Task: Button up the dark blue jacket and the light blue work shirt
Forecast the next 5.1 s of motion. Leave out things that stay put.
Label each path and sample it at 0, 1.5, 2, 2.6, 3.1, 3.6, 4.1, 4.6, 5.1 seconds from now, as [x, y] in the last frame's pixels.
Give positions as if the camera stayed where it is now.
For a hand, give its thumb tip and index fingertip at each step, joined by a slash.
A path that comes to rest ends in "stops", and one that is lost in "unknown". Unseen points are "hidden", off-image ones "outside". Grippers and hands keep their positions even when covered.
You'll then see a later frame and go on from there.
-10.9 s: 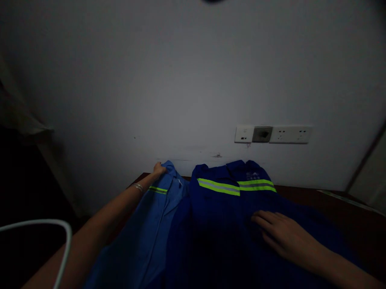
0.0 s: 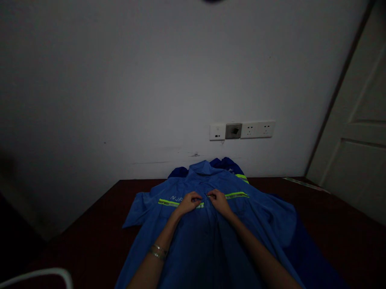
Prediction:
left hand: [200, 202]/[203, 200] [201, 204]/[205, 204] [197, 198]/[200, 195] [197, 194]/[200, 192] [199, 196]/[200, 193] [199, 197]/[200, 194] [200, 199]/[201, 196] [201, 197]/[203, 195] [204, 191]/[207, 194]
right hand: [212, 197]/[206, 196] [211, 198]/[207, 195] [201, 199]/[198, 191] [200, 198]/[199, 196] [201, 197]/[201, 194] [210, 197]/[207, 195] [209, 199]/[208, 196] [211, 199]/[205, 193] [214, 190]/[210, 186]

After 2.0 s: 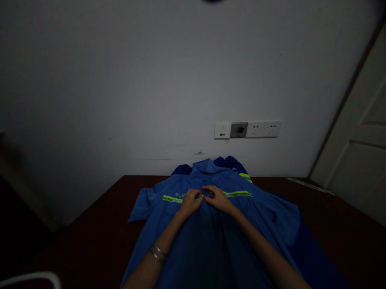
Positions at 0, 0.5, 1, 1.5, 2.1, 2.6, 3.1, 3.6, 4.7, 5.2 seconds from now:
left hand: [201, 195]/[203, 193] [201, 191]/[204, 190] [202, 194]/[203, 190] [202, 194]/[203, 192] [203, 196]/[204, 194] [204, 195]/[206, 193] [208, 189]/[210, 191] [208, 192]/[210, 194] stops
right hand: [205, 197]/[201, 189] [203, 196]/[202, 193] [205, 194]/[204, 192] [213, 195]/[210, 193] [212, 196]/[211, 194] [214, 197]/[208, 191] [217, 188]/[213, 184] [217, 192]/[213, 188] [215, 192]/[212, 189] [213, 190]/[210, 191]

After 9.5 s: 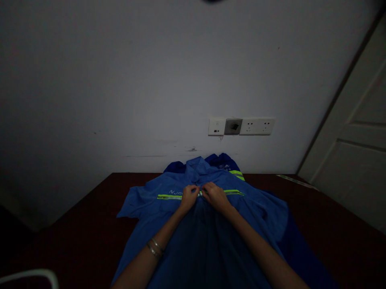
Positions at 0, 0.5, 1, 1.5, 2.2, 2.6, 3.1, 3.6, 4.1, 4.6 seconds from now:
left hand: [199, 187]/[201, 191] [199, 187]/[200, 192] [198, 185]/[198, 184] [202, 193]/[205, 190] stops

